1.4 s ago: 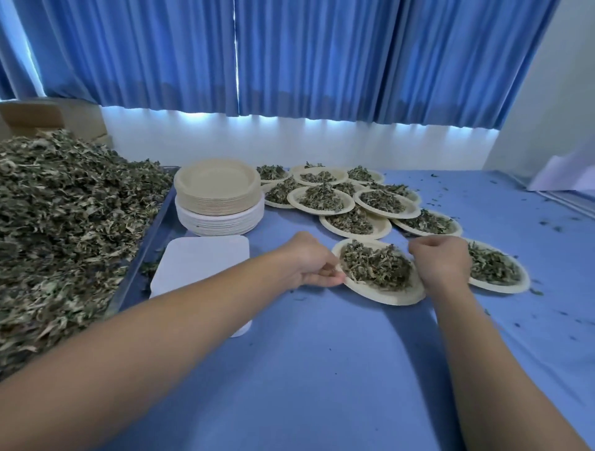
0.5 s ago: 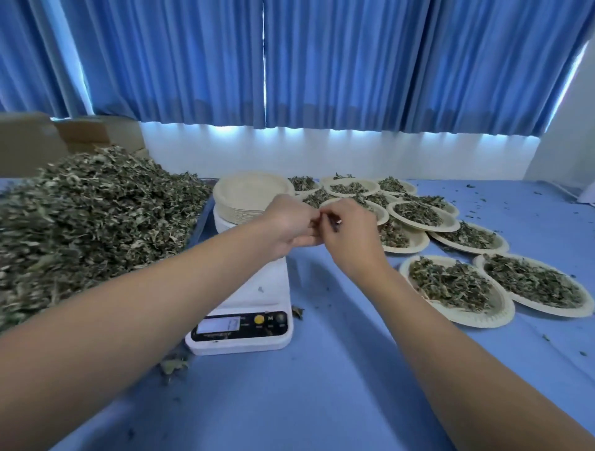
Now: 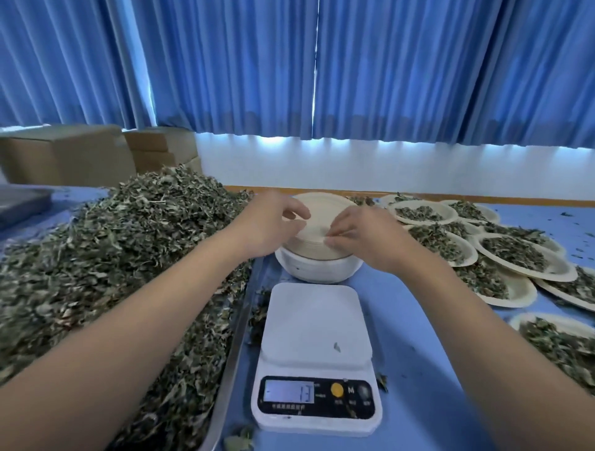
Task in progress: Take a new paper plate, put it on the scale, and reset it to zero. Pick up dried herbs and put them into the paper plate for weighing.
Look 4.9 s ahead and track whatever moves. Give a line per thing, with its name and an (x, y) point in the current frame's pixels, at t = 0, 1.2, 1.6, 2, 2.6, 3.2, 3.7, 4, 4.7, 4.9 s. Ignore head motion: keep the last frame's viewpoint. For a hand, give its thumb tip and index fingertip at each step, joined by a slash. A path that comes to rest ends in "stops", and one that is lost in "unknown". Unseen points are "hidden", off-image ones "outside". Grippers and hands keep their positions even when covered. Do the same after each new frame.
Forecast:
beige paper plate: (318, 214) (317, 213) (318, 213) (317, 206) (314, 204) (321, 208) (326, 306) (321, 308) stops
left hand: (302, 220)/(309, 216) (304, 236)/(313, 240) (303, 235)/(311, 240) (306, 223)/(316, 216) (301, 219)/(314, 216) (308, 221)/(314, 218) (295, 344)/(309, 339) (249, 255)/(271, 260) (224, 277)/(242, 268) (222, 254)/(239, 234)
right hand: (326, 239)/(328, 240) (325, 235)/(324, 237) (325, 231)/(321, 234) (330, 217)/(329, 220) (325, 208)/(337, 220) (354, 218)/(350, 222) (346, 357)/(325, 343) (396, 262)/(388, 283) (381, 273)/(391, 289) (380, 273)/(389, 288)

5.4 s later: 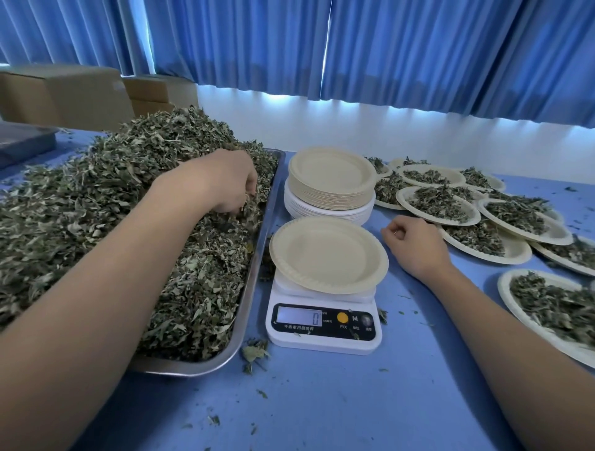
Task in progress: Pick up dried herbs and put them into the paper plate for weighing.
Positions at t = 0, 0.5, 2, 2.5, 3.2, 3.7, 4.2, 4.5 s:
handful of dried herbs: (237, 212) (319, 246) (322, 257) stops
pinch of dried herbs: hidden hidden hidden (229, 223) (237, 220) (292, 209) (357, 261) (360, 262)
left hand: (237, 206)/(253, 191) (329, 249)/(345, 228) (231, 231)/(237, 224) (226, 222)/(236, 216) (233, 206)/(243, 210) (290, 212)/(296, 205) (356, 253)/(360, 250) (330, 219)/(331, 216)

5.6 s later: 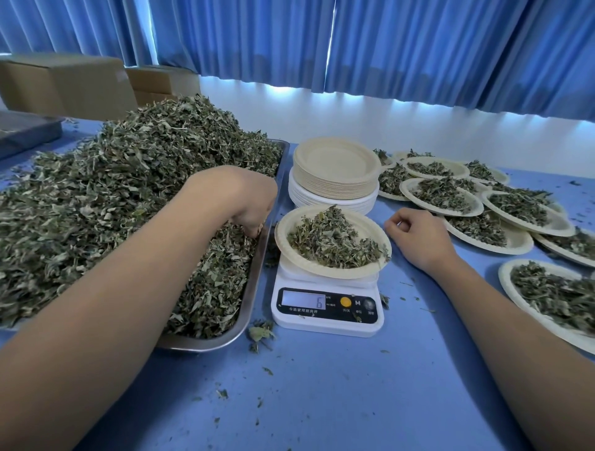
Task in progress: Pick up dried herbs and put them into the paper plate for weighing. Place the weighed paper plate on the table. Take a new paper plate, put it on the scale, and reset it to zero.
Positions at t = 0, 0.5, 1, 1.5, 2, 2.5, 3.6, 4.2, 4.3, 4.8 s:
beige paper plate: (333, 242) (333, 242) (333, 242) (339, 248) (425, 236) (593, 250) (583, 251) stops
handful of dried herbs: (325, 238) (325, 238) (325, 238) (338, 243) (448, 236) outside outside hidden hidden hidden
left hand: (259, 237)/(252, 224) (254, 240)/(249, 226) (272, 217)/(269, 206) (302, 224)/(299, 218) (382, 225)/(382, 229) (537, 237)/(536, 239) (541, 216)/(536, 224) (338, 164)/(340, 166) (326, 168)/(329, 163) (326, 178)/(332, 174)
right hand: (389, 223)/(389, 234) (388, 224)/(389, 233) (389, 223)/(390, 235) (380, 235)/(395, 257) (481, 236)/(488, 247) outside (591, 218)/(587, 225) (366, 167)/(360, 171) (355, 168)/(349, 173) (340, 174)/(340, 182)

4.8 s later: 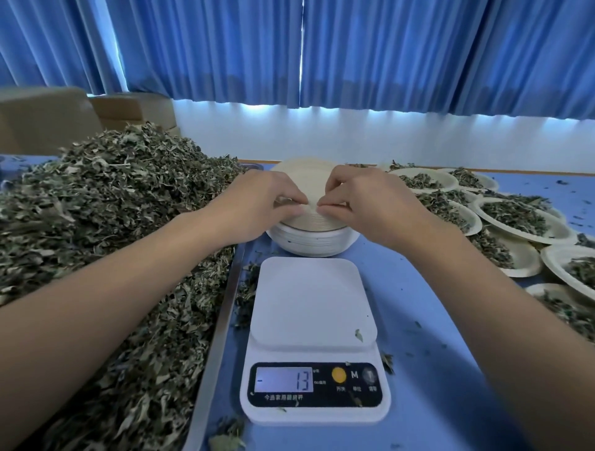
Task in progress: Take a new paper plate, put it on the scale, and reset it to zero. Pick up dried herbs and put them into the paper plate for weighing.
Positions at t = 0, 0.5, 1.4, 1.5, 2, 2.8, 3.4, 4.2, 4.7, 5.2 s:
beige paper plate: (311, 184) (313, 183) (317, 168) (317, 166) (316, 172) (316, 253) (309, 282) stops
handful of dried herbs: hidden hidden hidden hidden hidden hidden hidden (202, 269) (210, 254) (310, 268)
left hand: (303, 208)/(310, 201) (301, 208)/(308, 201) (313, 180)/(314, 179) (311, 175)/(314, 174) (305, 183)/(312, 180) (298, 305)/(316, 290) (209, 321)/(209, 288) (202, 285)/(209, 253) (216, 254)/(216, 229) (293, 246)/(294, 239)
right hand: (319, 202)/(320, 211) (320, 202)/(323, 212) (330, 171)/(338, 176) (331, 168)/(340, 174) (327, 181)/(327, 189) (358, 297)/(348, 292) (397, 239)/(394, 269) (394, 254)/(404, 277) stops

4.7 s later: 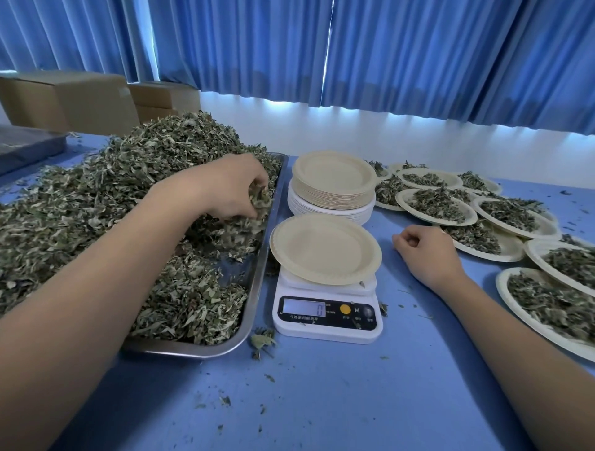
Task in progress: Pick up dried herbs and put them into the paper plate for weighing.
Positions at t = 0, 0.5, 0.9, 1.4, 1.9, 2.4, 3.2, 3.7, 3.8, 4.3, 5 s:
handful of dried herbs: (244, 223) (325, 243) stops
pinch of dried herbs: hidden hidden hidden (236, 252) (280, 203) (298, 236) hidden hidden hidden hidden hidden
pinch of dried herbs: hidden hidden hidden hidden hidden hidden hidden hidden (229, 276) (235, 224) (330, 235)
left hand: (256, 217)/(257, 198) (317, 213)/(318, 209) (247, 260)/(253, 232) (241, 256)/(242, 243) (283, 212)/(282, 201) (249, 198)/(272, 177) (248, 258)/(235, 256) (229, 282)/(232, 265) (228, 285)/(230, 268) (237, 224)/(231, 209) (339, 245)/(337, 225)

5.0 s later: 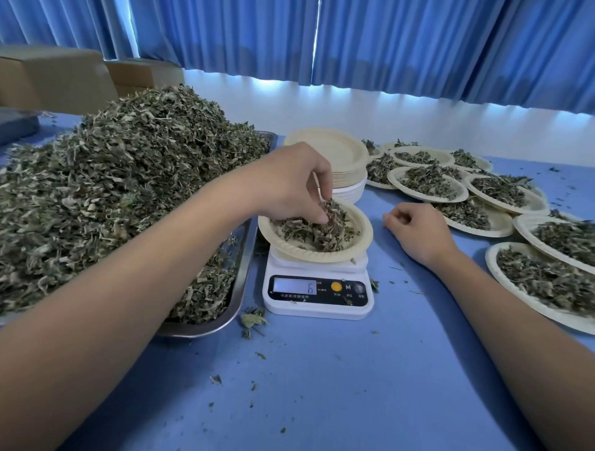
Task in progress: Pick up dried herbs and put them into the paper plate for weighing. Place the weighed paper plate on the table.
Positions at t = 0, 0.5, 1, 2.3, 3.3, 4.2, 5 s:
beige paper plate: (316, 229) (316, 229) (316, 229) (316, 229) (316, 229) (316, 229) (401, 229)
handful of dried herbs: (318, 230) (318, 230) (318, 230) (318, 230) (318, 230) (318, 230) (405, 224)
pinch of dried herbs: hidden hidden hidden (229, 234) (256, 173) (308, 210) hidden
left hand: (329, 222)/(327, 202) (227, 238)/(217, 227) (241, 250)/(228, 266) (241, 226)/(225, 231) (260, 157)/(265, 159) (308, 177)/(311, 172) (355, 203)/(347, 208)
right hand: (386, 215)/(392, 231) (387, 214)/(391, 231) (387, 215)/(390, 231) (386, 215)/(389, 231) (387, 216)/(390, 230) (386, 210)/(388, 229) (439, 223)/(452, 238)

